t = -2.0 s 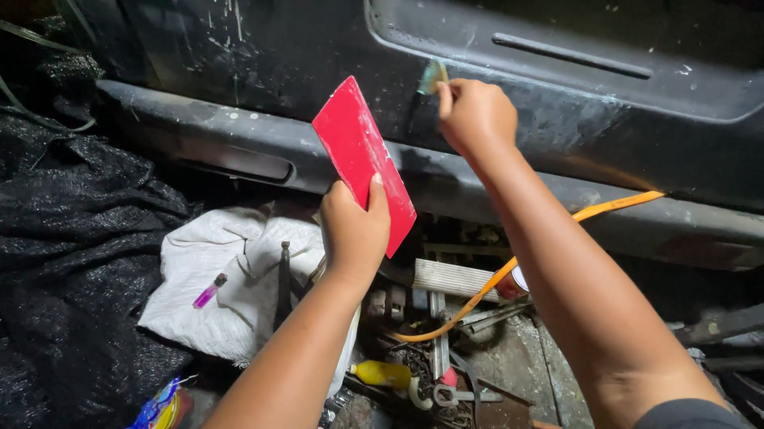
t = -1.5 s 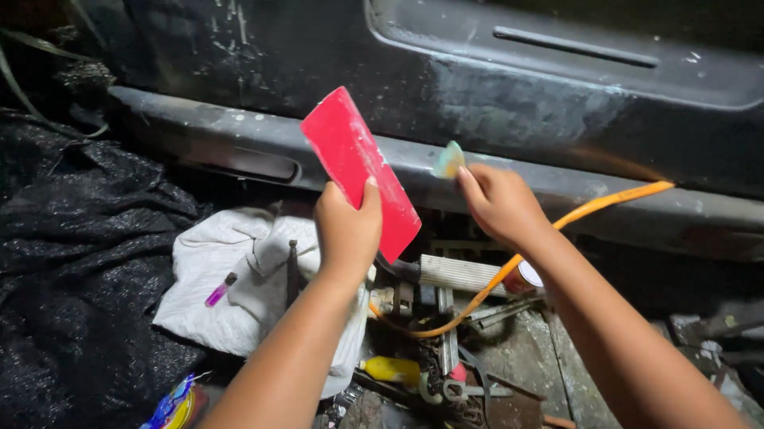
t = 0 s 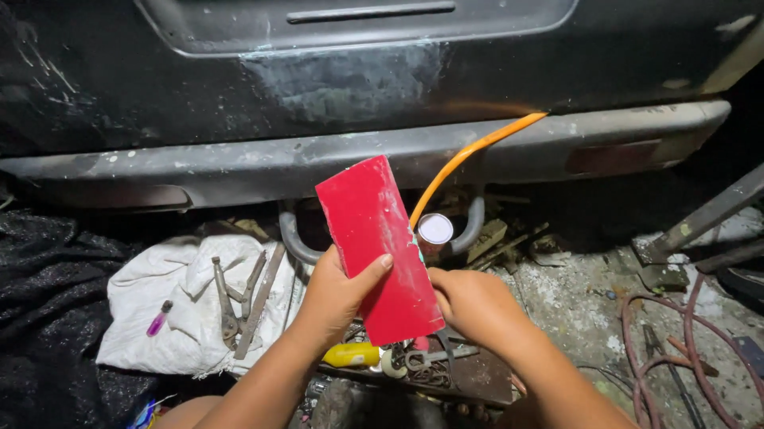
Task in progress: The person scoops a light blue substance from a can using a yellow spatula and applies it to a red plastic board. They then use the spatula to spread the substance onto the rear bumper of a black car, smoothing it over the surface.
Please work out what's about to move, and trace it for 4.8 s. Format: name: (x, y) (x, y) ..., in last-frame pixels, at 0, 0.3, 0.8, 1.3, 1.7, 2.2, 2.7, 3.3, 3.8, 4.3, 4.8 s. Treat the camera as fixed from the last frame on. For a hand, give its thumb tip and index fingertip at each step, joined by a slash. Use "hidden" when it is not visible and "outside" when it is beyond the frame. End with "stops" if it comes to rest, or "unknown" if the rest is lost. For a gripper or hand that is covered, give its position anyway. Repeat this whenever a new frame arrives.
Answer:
red plastic board: (380, 249) (351, 238) (377, 266) (393, 296) (344, 300) (328, 303) (319, 293) (354, 320) (359, 322) (381, 333) (346, 291)
small yellow spatula: (421, 265) (448, 270) (431, 287) (445, 268) (443, 263) (398, 316) (385, 327) (423, 300) (399, 344) (451, 284) (404, 310)
left hand: (396, 255)/(381, 246) (375, 242)/(364, 247) (391, 289)/(386, 272) (391, 327)/(403, 306) (347, 298)/(350, 292) (329, 298)/(335, 285) (337, 312)/(332, 304) (360, 320)/(360, 305) (358, 305)/(368, 280) (389, 334)/(382, 308) (357, 305)/(348, 293)
right hand: (433, 291)/(425, 290) (465, 284)/(447, 294) (440, 293)/(444, 328) (452, 278)/(456, 313) (450, 276)/(456, 307) (406, 316)/(424, 352) (392, 330)/(415, 363) (429, 303)/(454, 348) (407, 346)/(432, 385) (460, 293)/(474, 336) (410, 313)/(390, 335)

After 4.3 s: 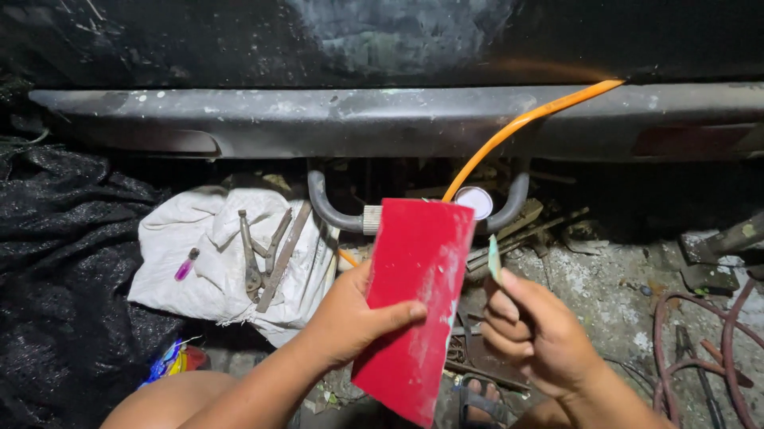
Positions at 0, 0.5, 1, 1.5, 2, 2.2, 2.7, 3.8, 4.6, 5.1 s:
red plastic board: (413, 306) (379, 259) (387, 286) (380, 290) (397, 306) (388, 301) (352, 243) (417, 269) (423, 290) (404, 270)
small yellow spatula: (494, 263) (438, 284) (433, 275) (424, 267) (452, 236) (498, 209) (417, 269) (459, 265) (529, 220) (462, 246)
left hand: (423, 310)/(415, 280) (390, 275)/(380, 261) (391, 302)/(392, 295) (383, 306)/(383, 292) (398, 323)/(398, 316) (393, 304)/(390, 284) (366, 263)/(361, 253) (425, 284)/(430, 284) (428, 280)/(426, 273) (404, 259)/(402, 258)
right hand: (504, 274)/(515, 321) (445, 289)/(419, 309) (438, 285)/(426, 317) (429, 275)/(447, 315) (458, 247)/(462, 291) (502, 219)/(503, 263) (424, 275)/(443, 311) (464, 272)/(486, 311) (533, 233)/(525, 271) (472, 269)/(488, 290)

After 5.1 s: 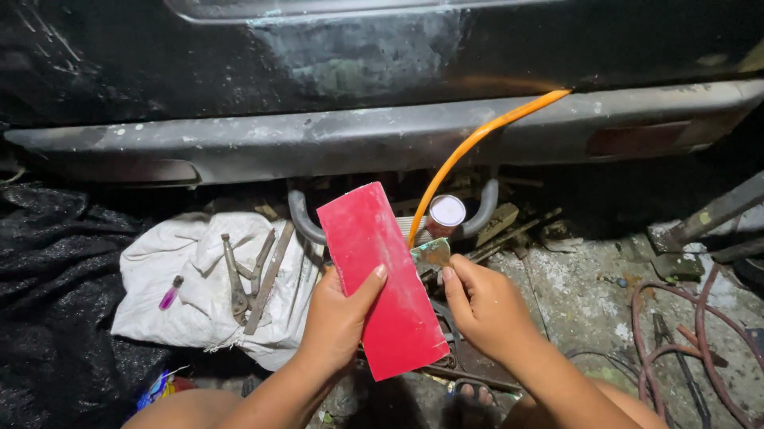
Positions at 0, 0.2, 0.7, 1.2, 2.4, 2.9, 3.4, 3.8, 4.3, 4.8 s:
red plastic board: (382, 280) (377, 281) (369, 299) (362, 294) (365, 268) (362, 274) (327, 264) (320, 265) (343, 280) (354, 287)
small yellow spatula: (436, 254) (431, 253) (411, 259) (401, 267) (428, 266) (417, 278) (420, 266) (391, 293) (401, 277) (439, 243)
left hand: (381, 269)/(380, 269) (374, 268)/(374, 269) (356, 269)/(367, 265) (347, 266)/(364, 268) (366, 258)/(366, 256) (364, 266)/(361, 262) (334, 265)/(332, 253) (330, 273)/(335, 275) (348, 296)/(353, 290) (358, 296)/(359, 288)
right hand: (446, 274)/(463, 293) (442, 272)/(454, 293) (422, 277)/(424, 280) (413, 283)/(404, 274) (439, 285)/(446, 299) (429, 293)/(446, 308) (434, 281)/(449, 305) (397, 299)/(407, 335) (405, 285)/(415, 323) (444, 255)/(448, 293)

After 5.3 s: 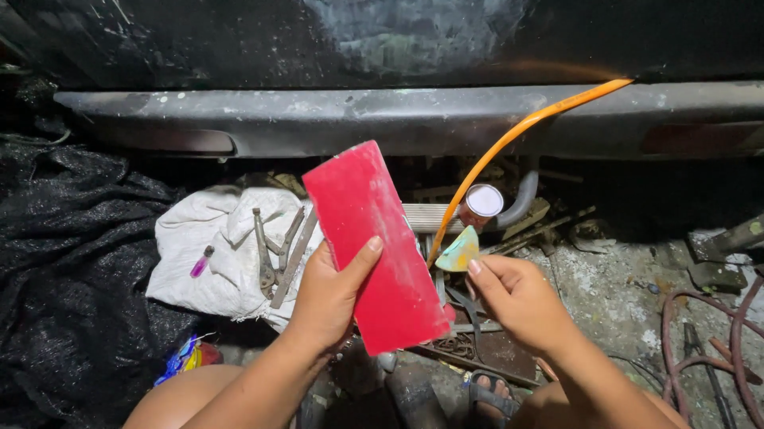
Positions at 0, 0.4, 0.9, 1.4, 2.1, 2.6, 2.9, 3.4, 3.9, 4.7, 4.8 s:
red plastic board: (377, 247) (372, 240) (395, 256) (405, 270) (395, 282) (406, 292) (417, 299) (377, 268) (409, 295) (432, 313) (440, 314)
small yellow spatula: (462, 255) (446, 266) (451, 262) (484, 240) (444, 306) (447, 328) (461, 323) (472, 278) (425, 325) (470, 297) (495, 268)
left hand: (377, 242)/(377, 233) (388, 258)/(392, 254) (406, 274)/(409, 263) (412, 274)/(416, 270) (392, 255)/(408, 256) (409, 272)/(422, 256) (421, 289)/(429, 270) (370, 247)/(413, 254) (404, 262)/(420, 292) (441, 303)/(442, 293) (448, 308)/(442, 288)
right hand: (470, 264)/(489, 300) (454, 277)/(455, 314) (457, 275)/(467, 310) (489, 254)/(503, 293) (456, 312)/(482, 348) (458, 329)/(484, 361) (470, 324)/(504, 360) (483, 291)/(513, 331) (436, 328)/(470, 368) (477, 302)/(499, 352) (506, 282)/(521, 331)

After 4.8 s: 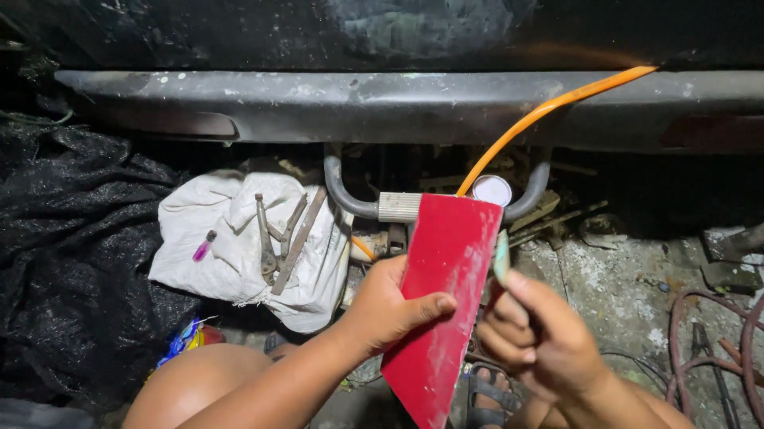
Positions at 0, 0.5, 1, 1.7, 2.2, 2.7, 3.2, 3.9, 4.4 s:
red plastic board: (442, 307) (382, 230) (384, 250) (361, 262) (371, 248) (375, 225) (372, 213) (399, 231) (418, 254)
small yellow spatula: (501, 262) (458, 283) (450, 267) (432, 235) (428, 228) (428, 230) (444, 211) (410, 256) (440, 279)
left hand: (451, 302)/(445, 281) (375, 221)/(373, 201) (383, 256)/(400, 267) (358, 240)/(366, 259) (369, 221)/(376, 235) (380, 198)/(386, 204) (365, 157)/(383, 174) (384, 159)/(409, 210) (406, 191)/(413, 230)
right hand: (513, 277)/(526, 329) (467, 289)/(464, 326) (456, 274)/(464, 313) (447, 254)/(464, 276) (442, 246)/(459, 262) (432, 240)/(443, 248) (453, 216)/(476, 244) (419, 254)/(447, 291) (449, 280)/(477, 318)

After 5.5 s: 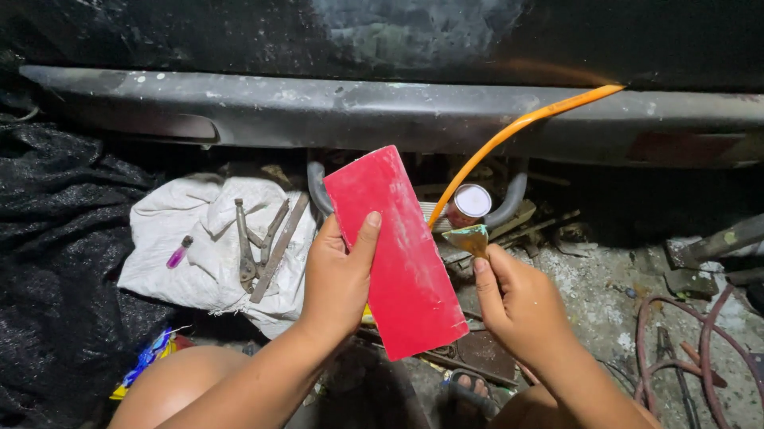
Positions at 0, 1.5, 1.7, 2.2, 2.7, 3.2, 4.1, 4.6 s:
red plastic board: (395, 251) (386, 242) (378, 249) (363, 265) (315, 243) (307, 212) (380, 280) (388, 277)
small yellow spatula: (472, 241) (449, 240) (465, 237) (450, 252) (443, 240) (454, 189) (384, 321) (397, 294)
left hand: (374, 216)/(382, 213) (362, 209)/(369, 203) (359, 207)/(369, 204) (364, 213)/(393, 234) (349, 212)/(363, 214) (279, 191)/(314, 189) (374, 220)/(395, 252) (390, 233)/(398, 245)
right hand: (480, 267)/(493, 287) (459, 263)/(472, 281) (474, 255)/(478, 279) (458, 273)/(460, 306) (449, 259)/(435, 266) (461, 217)/(432, 206) (391, 333)/(410, 367) (403, 306)/(415, 341)

